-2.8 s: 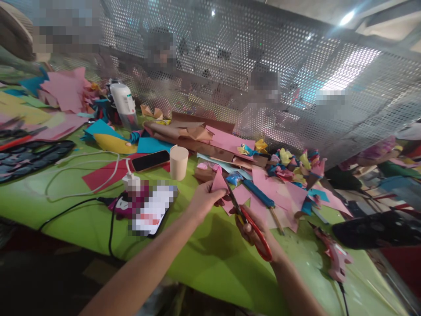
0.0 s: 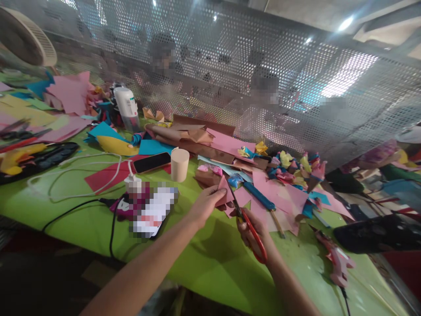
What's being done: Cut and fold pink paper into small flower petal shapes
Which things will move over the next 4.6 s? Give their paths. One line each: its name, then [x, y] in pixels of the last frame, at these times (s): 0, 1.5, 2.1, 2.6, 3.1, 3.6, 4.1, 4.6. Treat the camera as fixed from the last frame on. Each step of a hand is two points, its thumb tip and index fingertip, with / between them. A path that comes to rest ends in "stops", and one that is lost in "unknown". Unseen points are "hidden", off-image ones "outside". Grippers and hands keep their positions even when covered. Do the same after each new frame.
red-handled scissors: [245, 221] [261, 220] [261, 220] [261, 220] [261, 220] [261, 220] hidden hidden
folded pink paper piece: [224, 189] [221, 198] [219, 189] [237, 197] [242, 193] [232, 192] [234, 192] [234, 199]
left hand: [230, 189]/[231, 197] [222, 190]/[220, 190] [211, 192]/[212, 193] [231, 198]/[229, 199] [235, 196]/[231, 193] [222, 189]/[220, 185] [230, 194]/[229, 191] [233, 192]/[225, 190]
right hand: [237, 221]/[230, 216] [250, 193]/[248, 192] [259, 193]/[256, 194] [243, 200]/[240, 199] [247, 196]/[246, 199] [248, 196]/[247, 195] [244, 199]/[236, 195] [241, 202]/[232, 199]

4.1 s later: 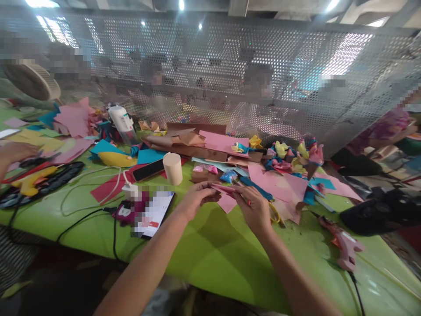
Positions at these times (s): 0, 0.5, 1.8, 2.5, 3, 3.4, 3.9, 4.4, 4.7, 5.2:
left hand: [219, 190]/[219, 187] [221, 188]/[216, 187] [224, 194]/[227, 196] [224, 192]/[223, 199] [220, 185]/[220, 192] [224, 189]/[223, 194] [221, 191]/[218, 196] stops
right hand: [234, 193]/[227, 190] [233, 196]/[224, 195] [232, 192]/[229, 194] [230, 194]/[228, 196] [228, 197]/[229, 188] [230, 195]/[230, 189] [228, 194]/[227, 196] [231, 191]/[233, 197] [231, 192]/[230, 192] [232, 192]/[231, 184]

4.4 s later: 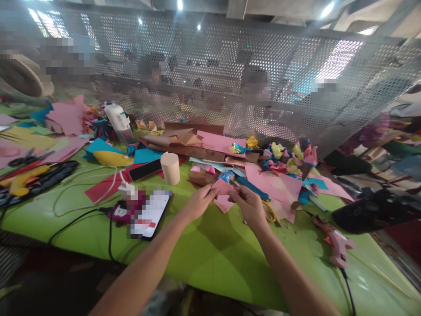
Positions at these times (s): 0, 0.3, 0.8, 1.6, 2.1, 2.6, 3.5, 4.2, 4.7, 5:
red-handled scissors: hidden hidden hidden hidden hidden hidden hidden [250, 200] [263, 207] [257, 214]
right hand: [229, 191]/[230, 197] [228, 192]/[228, 192] [229, 192]/[228, 184] [227, 194]/[228, 195] [229, 192]/[228, 194] [224, 196]/[225, 198] [225, 195]/[229, 198] [259, 213]/[253, 197] [260, 219]/[254, 201] [257, 233]/[247, 208]

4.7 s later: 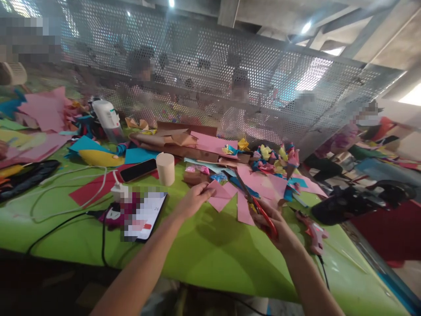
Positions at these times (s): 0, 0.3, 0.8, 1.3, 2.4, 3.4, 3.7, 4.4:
red-handled scissors: [257, 205] [252, 212] [246, 220] [245, 220] [246, 220] [269, 224] stops
folded pink paper piece: [216, 188] [217, 189] [220, 194] [220, 194] [219, 195] [219, 190] [219, 191] [225, 191]
left hand: [217, 191]/[215, 194] [220, 192]/[215, 197] [222, 195]/[218, 199] [222, 196]/[219, 200] [221, 198]/[220, 200] [219, 190]/[217, 195] [220, 192]/[218, 196] [217, 190]/[212, 201]
right hand: [254, 216]/[247, 200] [252, 229]/[241, 207] [244, 236]/[236, 212] [240, 231]/[237, 215] [240, 228]/[237, 218] [230, 201]/[230, 186] [226, 197]/[227, 196] [231, 196]/[231, 199]

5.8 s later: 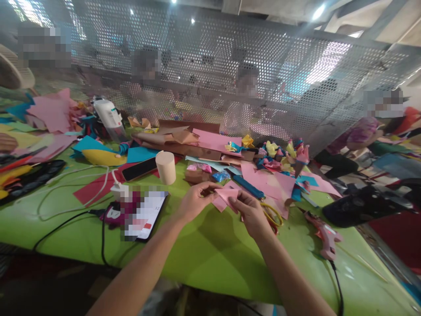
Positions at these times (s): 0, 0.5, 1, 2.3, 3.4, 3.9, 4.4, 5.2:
folded pink paper piece: [227, 194] [226, 194] [226, 194] [223, 189] [225, 190] [226, 197] [206, 177] hidden
small pink paper square: [220, 205] [220, 205] [220, 205] [220, 205] [220, 205] [220, 205] [225, 198] [225, 191]
left hand: [219, 195]/[223, 188] [219, 194]/[221, 190] [219, 191]/[222, 194] [217, 187]/[213, 198] [219, 190]/[218, 192] [221, 196]/[222, 195] [203, 176]/[197, 178] [225, 190]/[219, 189]
right hand: [229, 198]/[228, 199] [229, 199]/[227, 198] [227, 199]/[228, 199] [228, 200]/[231, 186] [233, 195]/[233, 188] [229, 197]/[228, 199] [227, 205]/[227, 202] [231, 194]/[231, 199]

